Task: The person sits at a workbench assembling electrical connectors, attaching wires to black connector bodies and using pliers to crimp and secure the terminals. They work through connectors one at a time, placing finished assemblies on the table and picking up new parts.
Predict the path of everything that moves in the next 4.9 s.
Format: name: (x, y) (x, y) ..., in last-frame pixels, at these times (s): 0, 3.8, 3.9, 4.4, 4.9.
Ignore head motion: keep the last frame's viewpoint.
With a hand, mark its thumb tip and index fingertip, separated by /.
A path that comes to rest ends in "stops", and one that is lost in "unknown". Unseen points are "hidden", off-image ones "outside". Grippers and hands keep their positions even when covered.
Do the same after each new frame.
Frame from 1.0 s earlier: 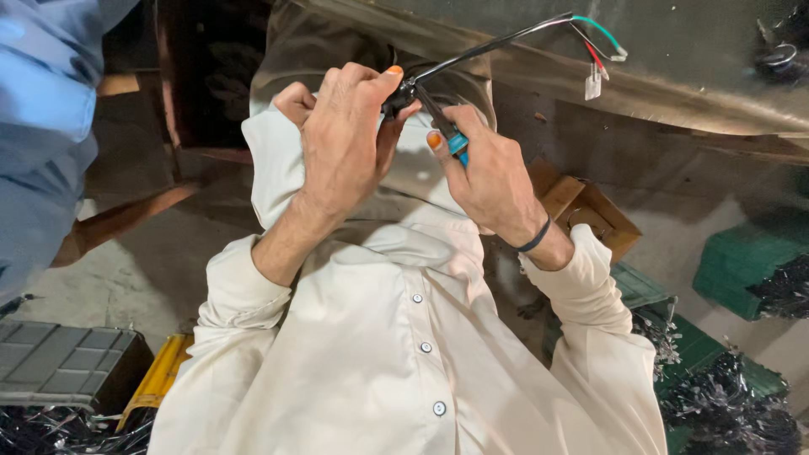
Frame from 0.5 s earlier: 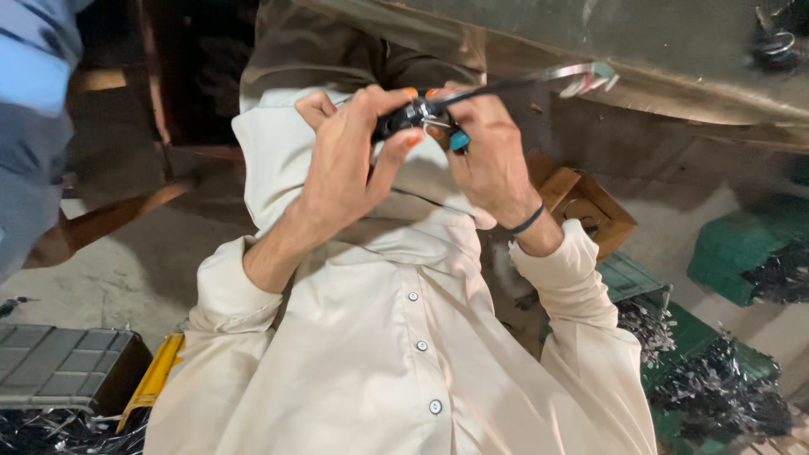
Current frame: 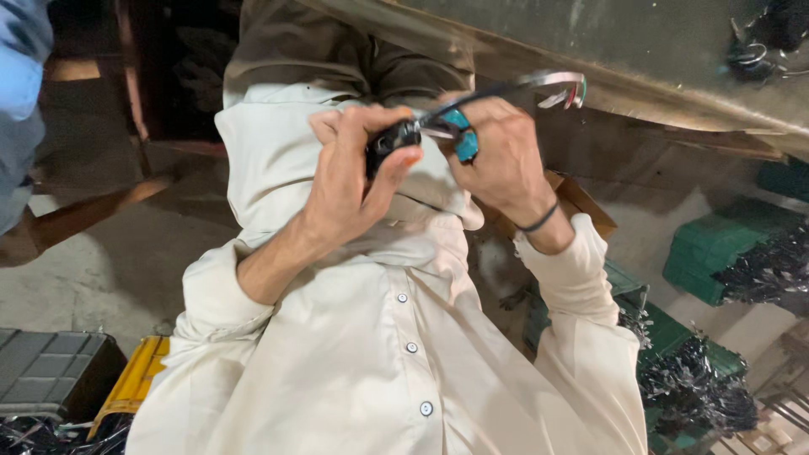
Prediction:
blue and yellow needle-nose pliers: (458, 131) outside stops
black key switch with cable: hidden hidden outside (339, 35) outside
left hand: (414, 150)/(396, 114) outside outside (340, 42)/outside (383, 93)/(375, 105)
right hand: (436, 131)/(444, 116) (472, 66)/(501, 19) (475, 68)/(537, 14) (548, 106)/(555, 82) (413, 200)/(442, 211)

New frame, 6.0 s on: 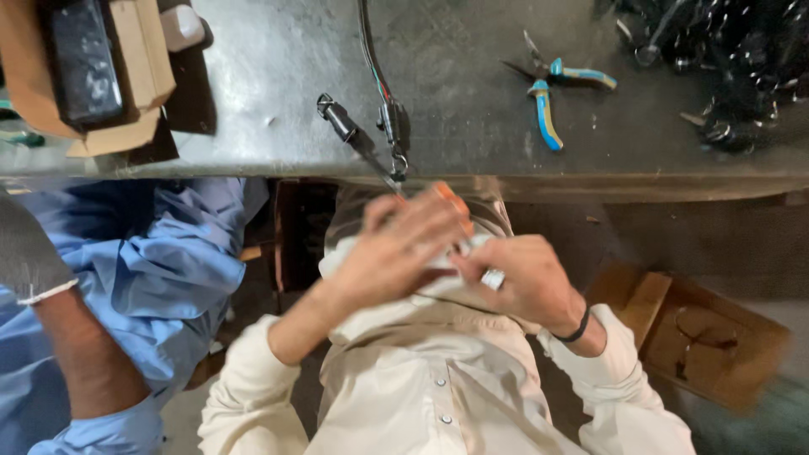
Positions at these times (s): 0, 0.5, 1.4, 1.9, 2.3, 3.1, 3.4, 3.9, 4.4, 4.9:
blue and yellow needle-nose pliers: (547, 82) (547, 82) (547, 82) (547, 82) (547, 82) (547, 82) (547, 82) (551, 120) (454, 239) (463, 229)
black key switch with cable: (340, 123) (371, 164) (434, 222) (419, 247) (421, 261) (447, 261) (437, 240) (384, 198) (401, 221) (395, 223)
left hand: (433, 247)/(446, 210) (381, 186)/(385, 146) (432, 245)/(441, 239) (428, 252)/(423, 235) (431, 268)/(423, 249) (450, 249)/(475, 235) (446, 251)/(444, 213) (402, 211)/(376, 189) (415, 228)/(405, 212) (413, 229)/(395, 210)
right hand: (470, 266)/(488, 271) (562, 246)/(602, 234) (457, 229)/(447, 216) (456, 264)/(443, 241) (463, 282)/(447, 262) (470, 247)/(467, 245) (458, 241)/(456, 237) (548, 155)/(568, 146) (462, 261)/(456, 236) (444, 239)/(439, 213)

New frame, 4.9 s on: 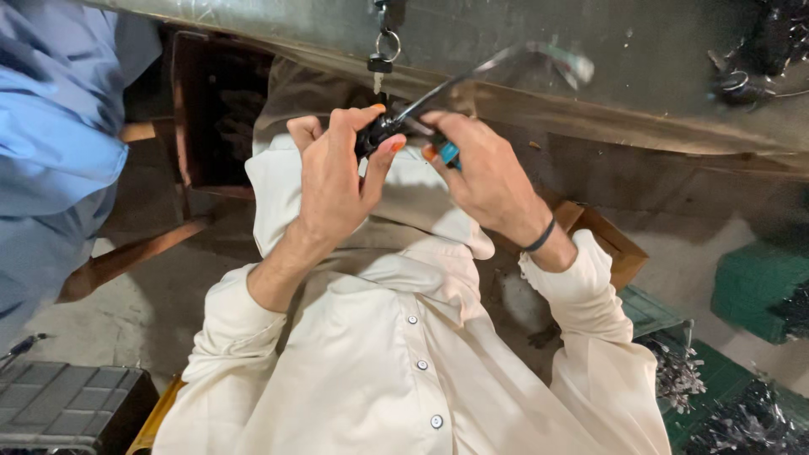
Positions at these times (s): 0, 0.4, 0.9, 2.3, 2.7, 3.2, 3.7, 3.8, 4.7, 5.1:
blue and yellow needle-nose pliers: (442, 147) (438, 158) (439, 162) (476, 159) (551, 50) outside stops
black key switch with cable: (377, 131) (379, 128) (392, 134) (396, 135) hidden hidden hidden hidden hidden hidden
black key switch with cable: outside outside outside outside outside outside (405, 51) outside outside (452, 99)
left hand: (398, 143)/(378, 114) (396, 132)/(377, 107) (401, 141)/(387, 115) (426, 135)/(404, 106) (644, 23)/outside outside (404, 79)/(424, 47) (367, 1)/outside (381, 7)/outside (457, 113)/(455, 76)
right hand: (428, 158)/(429, 124) (424, 164)/(432, 136) (427, 169)/(435, 141) (481, 165)/(486, 138) (584, 37)/outside (575, 20)/outside (553, 59)/(553, 28) (534, 73)/(535, 42) (522, 164)/(538, 161) (508, 151)/(536, 124)

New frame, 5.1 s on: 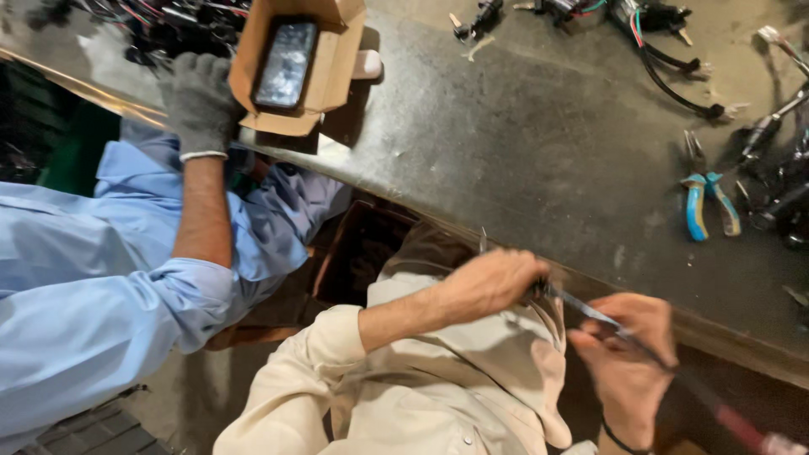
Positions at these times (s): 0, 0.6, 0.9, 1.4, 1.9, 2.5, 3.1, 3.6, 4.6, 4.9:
blue and yellow needle-nose pliers: (703, 183) (703, 183) (703, 183) (703, 183) (703, 183) (705, 197) (508, 316) (521, 322) (511, 333) (511, 333)
black key switch with cable: (533, 287) (535, 323) (508, 322) (515, 331) (518, 344) (487, 286) (476, 281) (473, 298) stops
left hand: (537, 298)/(538, 273) (522, 332)/(536, 325) (513, 329)/(516, 318) (523, 333)/(526, 307) (527, 332)/(553, 317) (490, 297)/(475, 248) (485, 291)/(480, 275) (485, 310)/(479, 287) stops
right hand: (575, 334)/(598, 319) (555, 327)/(557, 315) (536, 341)/(536, 323) (535, 342)/(532, 322) (549, 335)/(542, 324) (663, 227)/(684, 229) (509, 343)/(513, 313) (513, 324)/(512, 302) (502, 337)/(513, 318) (502, 338)/(513, 321)

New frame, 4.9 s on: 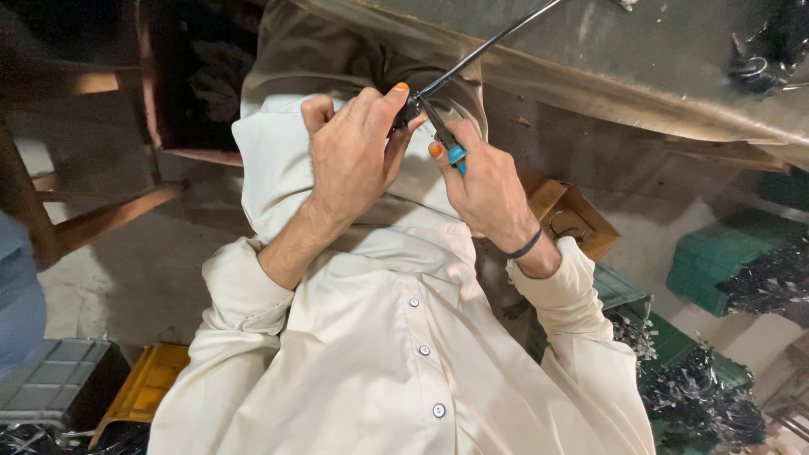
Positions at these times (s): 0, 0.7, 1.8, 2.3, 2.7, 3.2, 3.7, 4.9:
blue and yellow needle-nose pliers: (449, 144) (464, 154) (469, 141) outside stops
black key switch with cable: (404, 110) (415, 154) (414, 122) hidden hidden hidden hidden hidden
black key switch with cable: hidden hidden hidden hidden hidden (462, 153) outside (426, 128)
left hand: (419, 118)/(403, 89) (429, 170)/(418, 135) (433, 131)/(419, 98) unknown
right hand: (436, 152)/(447, 127) (452, 146)/(453, 118) (464, 159)/(468, 127) outside outside (543, 63)/(543, 42) (453, 148)/(441, 132) (479, 125)/(471, 111)

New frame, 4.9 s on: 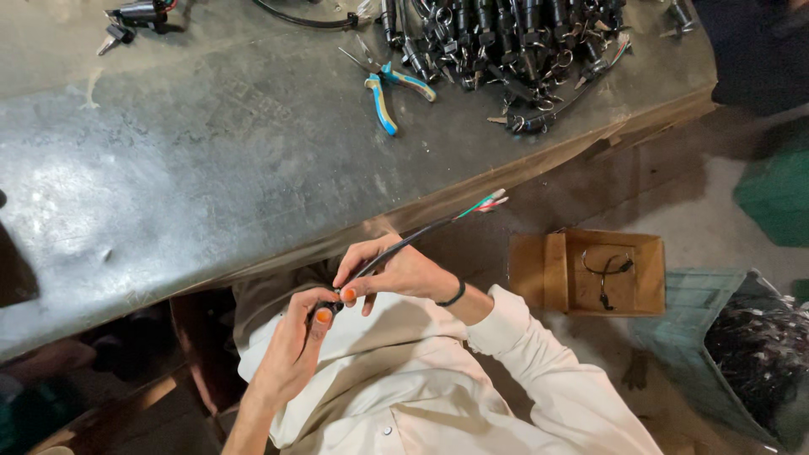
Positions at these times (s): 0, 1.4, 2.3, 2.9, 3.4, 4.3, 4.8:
blue and yellow needle-nose pliers: (380, 80) (380, 80) (391, 165) (363, 277) (361, 297) (384, 296) (377, 305)
black key switch with cable: (325, 310) (370, 329) (260, 290) (308, 305) (301, 300) (332, 334) (321, 311)
left hand: (327, 314)/(327, 296) (359, 303)/(376, 267) (286, 290)/(256, 271) (320, 307)/(305, 294) (315, 299)/(288, 290) (354, 337)/(328, 318) (336, 309)/(306, 299)
right hand: (346, 290)/(341, 283) (379, 300)/(367, 292) (400, 189)/(409, 180) (361, 275)/(353, 257) (351, 306)/(346, 286) (355, 291)/(367, 288) (369, 316)/(367, 295)

